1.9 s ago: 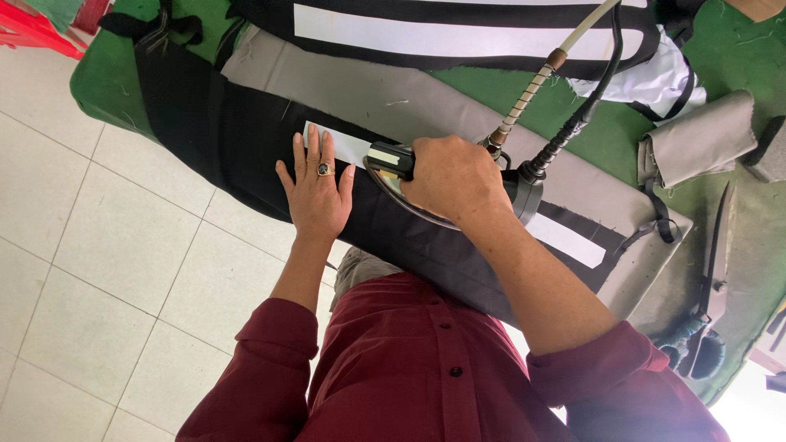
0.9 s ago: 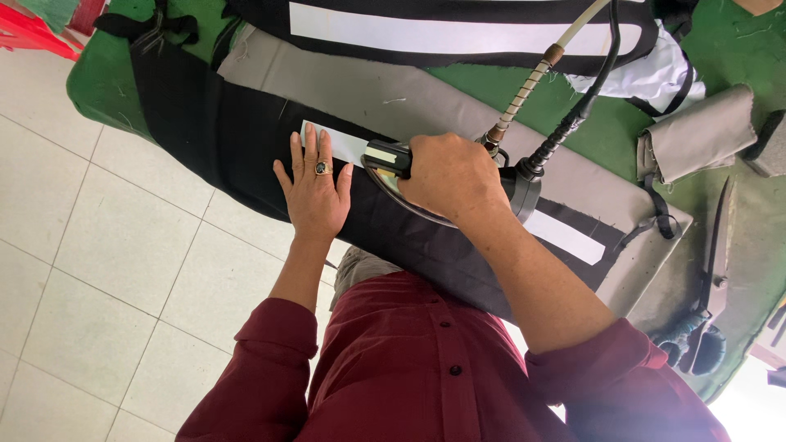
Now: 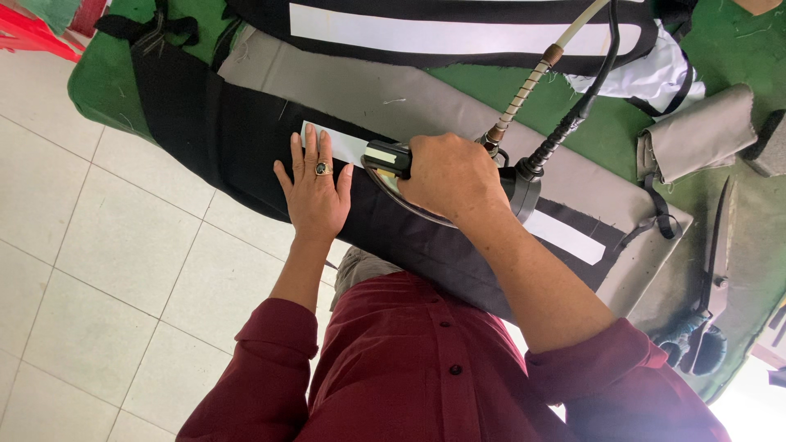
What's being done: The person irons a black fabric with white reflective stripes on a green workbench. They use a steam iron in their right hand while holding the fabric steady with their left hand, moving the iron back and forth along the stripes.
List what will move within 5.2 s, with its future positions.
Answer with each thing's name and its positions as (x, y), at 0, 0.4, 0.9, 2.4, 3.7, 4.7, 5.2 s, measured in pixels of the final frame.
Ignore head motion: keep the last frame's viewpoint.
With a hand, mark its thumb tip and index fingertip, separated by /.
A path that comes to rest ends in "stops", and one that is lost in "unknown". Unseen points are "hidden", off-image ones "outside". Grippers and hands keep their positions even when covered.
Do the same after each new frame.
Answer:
steam iron with black handle: (452, 183) (451, 183) (452, 183) (451, 184) (453, 183) (467, 196) (468, 206)
right hand: (419, 176)/(423, 170) (421, 174)/(423, 170) (421, 180)/(423, 173) (421, 175)/(425, 173) (417, 181)/(424, 174) (429, 197)/(452, 182) (435, 210)/(459, 195)

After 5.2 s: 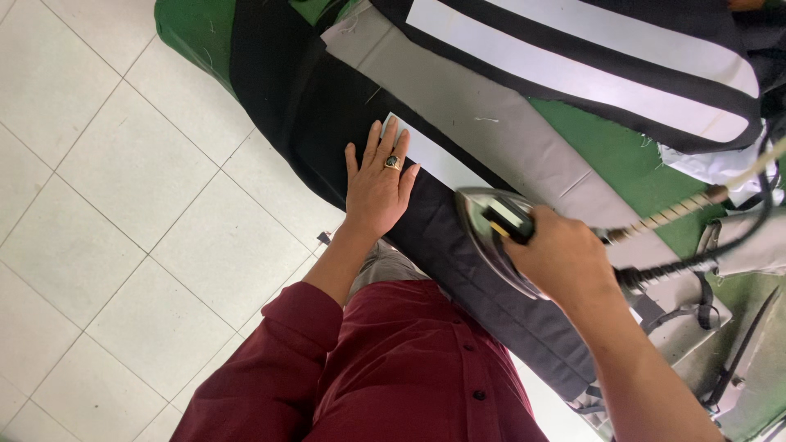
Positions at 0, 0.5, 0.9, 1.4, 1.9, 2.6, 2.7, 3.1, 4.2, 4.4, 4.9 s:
steam iron with black handle: (540, 248) (447, 163) (426, 140) (431, 137) stops
left hand: (418, 165)/(406, 132) (356, 155)/(358, 114) (347, 134)/(334, 89) stops
right hand: (506, 242)/(531, 233) (408, 146)/(434, 138) (391, 120)/(410, 111) (402, 118)/(412, 115) (403, 111)/(408, 114) (400, 115)/(409, 117) (399, 117)/(409, 117) (401, 114)/(408, 115) (401, 113)/(408, 114) (396, 112)/(404, 108) (401, 115)/(407, 114)

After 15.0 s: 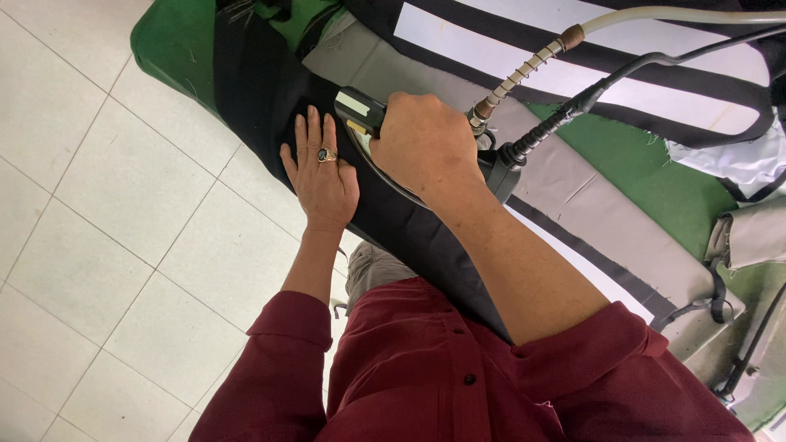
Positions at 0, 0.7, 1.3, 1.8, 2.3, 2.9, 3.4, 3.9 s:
steam iron with black handle: (426, 150) (425, 148) (424, 149) (425, 148) (444, 185) (459, 252) (444, 183) (425, 163)
left hand: (340, 157)/(329, 114) (341, 158)/(329, 114) (341, 157)/(328, 114) (342, 156)/(330, 114) (338, 157)/(329, 115) (360, 154)/(356, 108) (341, 139)/(325, 99) (341, 127)/(326, 91)
right hand: (397, 130)/(401, 128) (397, 131)/(401, 129) (394, 131)/(399, 129) (393, 125)/(398, 121) (403, 168)/(422, 172) (416, 243)/(440, 230) (399, 161)/(423, 157) (403, 137)/(405, 146)

